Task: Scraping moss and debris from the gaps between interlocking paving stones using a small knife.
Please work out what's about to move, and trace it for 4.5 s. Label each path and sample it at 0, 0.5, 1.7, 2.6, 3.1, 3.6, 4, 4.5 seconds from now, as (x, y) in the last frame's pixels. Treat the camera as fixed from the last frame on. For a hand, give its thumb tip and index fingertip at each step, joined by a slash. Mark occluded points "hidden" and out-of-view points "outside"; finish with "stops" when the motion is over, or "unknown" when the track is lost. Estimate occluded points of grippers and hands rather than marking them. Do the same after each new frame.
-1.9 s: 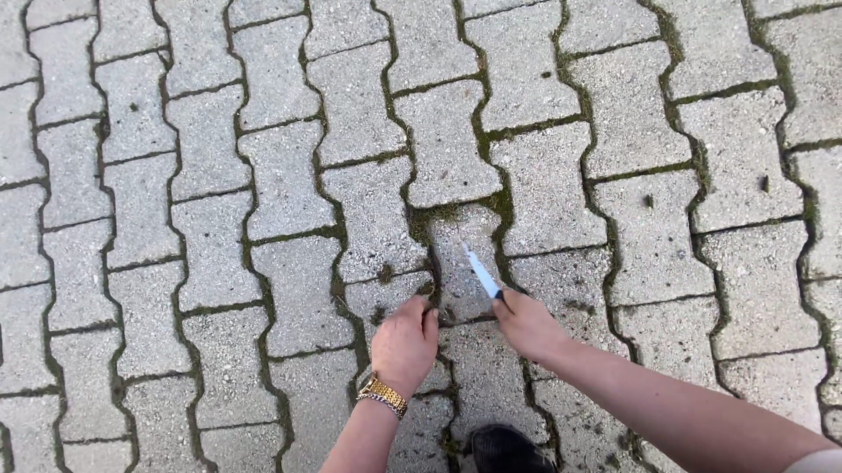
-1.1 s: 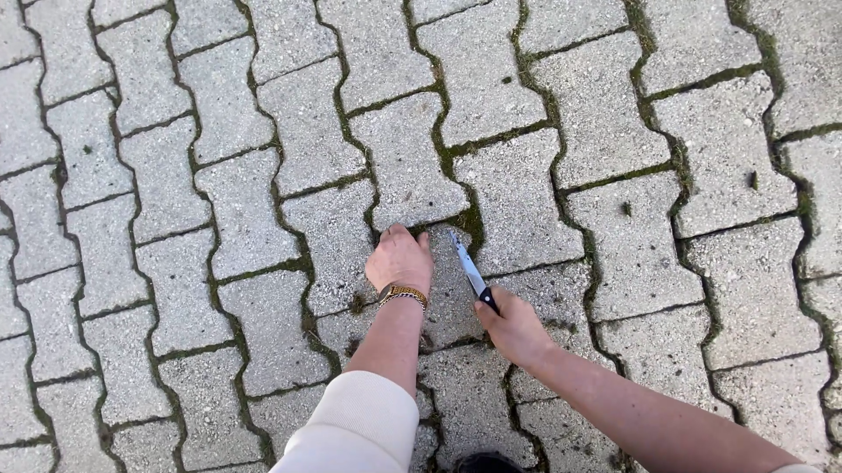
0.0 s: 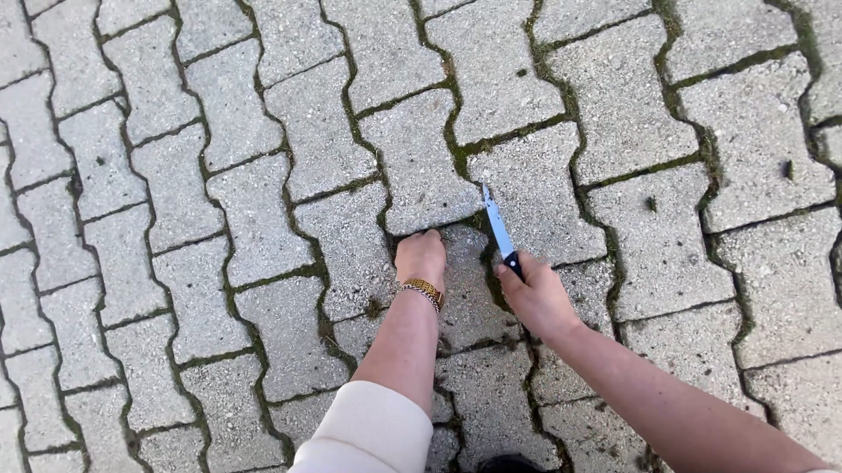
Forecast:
small black-handled knife: (504, 239) (492, 262) (484, 227) (466, 222) (464, 239) (464, 266) (453, 282) (416, 291)
left hand: (435, 236)/(438, 245) (418, 238)/(420, 245) (450, 248)/(433, 255) (441, 251)/(441, 259) (431, 250)/(429, 258) (426, 321)/(416, 323) (397, 323)/(388, 326) (415, 264)/(411, 291)
right hand: (505, 273)/(500, 289) (510, 284)/(516, 280) (504, 234)/(516, 232) (489, 220)/(500, 221) (481, 258)/(492, 261) (484, 285)/(493, 285) (482, 320)/(485, 307) (420, 302)/(428, 308)

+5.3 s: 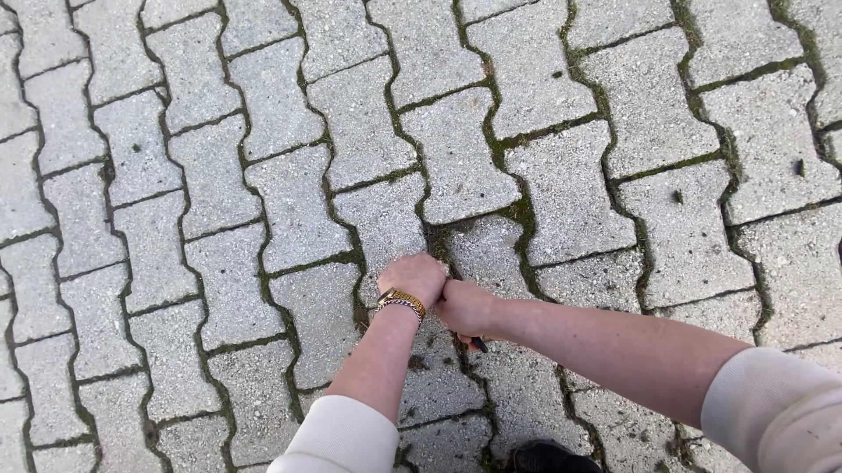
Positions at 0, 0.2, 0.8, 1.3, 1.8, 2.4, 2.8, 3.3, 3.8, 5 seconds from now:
small black-handled knife: (460, 319) (468, 322) (469, 325) (469, 330) (457, 309) hidden hidden hidden (482, 271) (474, 270)
left hand: (438, 275)/(430, 278) (439, 272)/(431, 278) (444, 272)/(435, 283) (440, 274)/(431, 287) (447, 271)/(442, 284) (471, 270)/(465, 288) (466, 269)/(461, 287) (477, 262)/(475, 281) (494, 269)/(488, 287) (439, 271)/(427, 272)
right hand: (442, 306)/(445, 325) (452, 305)/(452, 323) (451, 307)/(450, 324) (451, 313)/(451, 328) (464, 304)/(470, 313) (488, 305)/(490, 312) (484, 303)/(484, 306) (500, 279)/(501, 279) (518, 297)/(523, 293) (491, 288)/(496, 295)

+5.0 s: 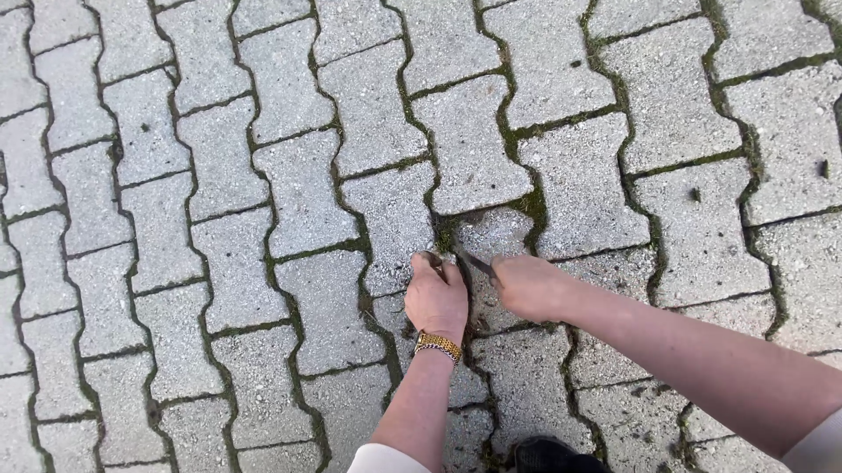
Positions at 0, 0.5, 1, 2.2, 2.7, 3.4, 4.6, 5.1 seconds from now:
small black-handled knife: (482, 267) (488, 220) (474, 218) (474, 229) (473, 244) (469, 243) (499, 234) hidden
left hand: (446, 266)/(434, 267) (453, 251)/(431, 244) (445, 251)/(435, 245) (443, 246)/(424, 233) (420, 240)/(413, 240) (437, 248)/(438, 225) (404, 283)/(401, 265) (434, 259)/(436, 250)
right hand: (499, 286)/(503, 293) (524, 236)/(523, 237) (514, 229)/(503, 231) (477, 241)/(492, 252) (501, 263)/(501, 264) (473, 253)/(486, 266) (520, 249)/(531, 248) (523, 275)/(521, 267)

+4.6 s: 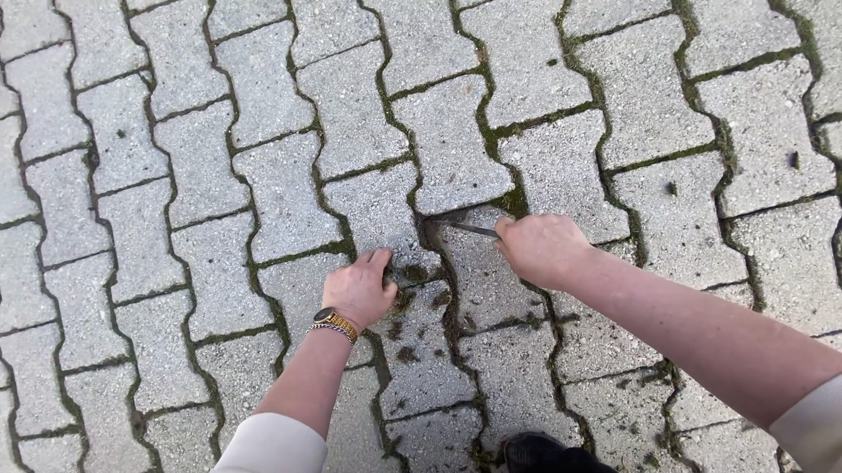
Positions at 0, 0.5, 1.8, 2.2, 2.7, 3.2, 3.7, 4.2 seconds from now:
small black-handled knife: (482, 231) hidden (581, 333) (568, 315) (577, 323) (576, 352) (577, 335) (559, 348)
left hand: (389, 284)/(386, 266) (419, 258)/(420, 249) (505, 328)/(494, 330) (519, 322)/(506, 327) (519, 328)/(514, 344) (526, 324)/(515, 311) (509, 328)/(504, 325) (535, 323)/(520, 338)
right hand: (503, 246)/(514, 245) (507, 271)/(505, 264) (598, 359)/(612, 374) (594, 343)/(594, 343) (616, 355)/(601, 348) (595, 384)/(606, 401) (587, 358)/(599, 379) (566, 374)/(567, 384)

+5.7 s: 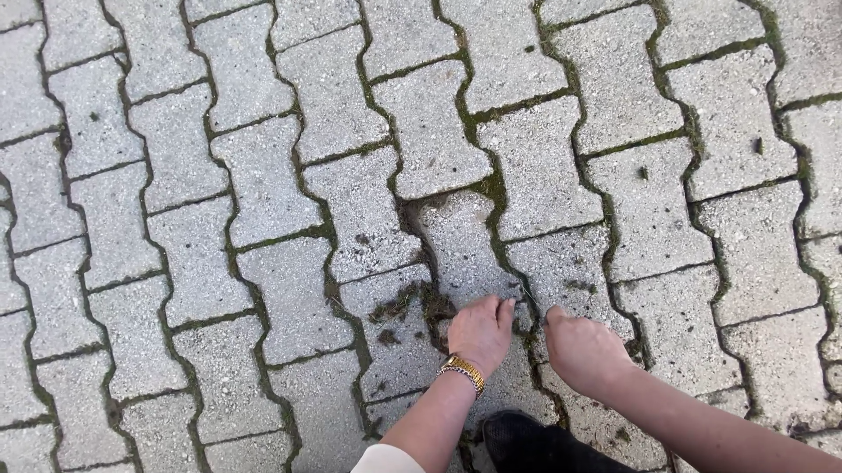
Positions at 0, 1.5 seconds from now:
left hand: (511, 298)/(500, 323) (534, 280)/(532, 300)
right hand: (544, 326)/(556, 340) (582, 330)/(565, 321)

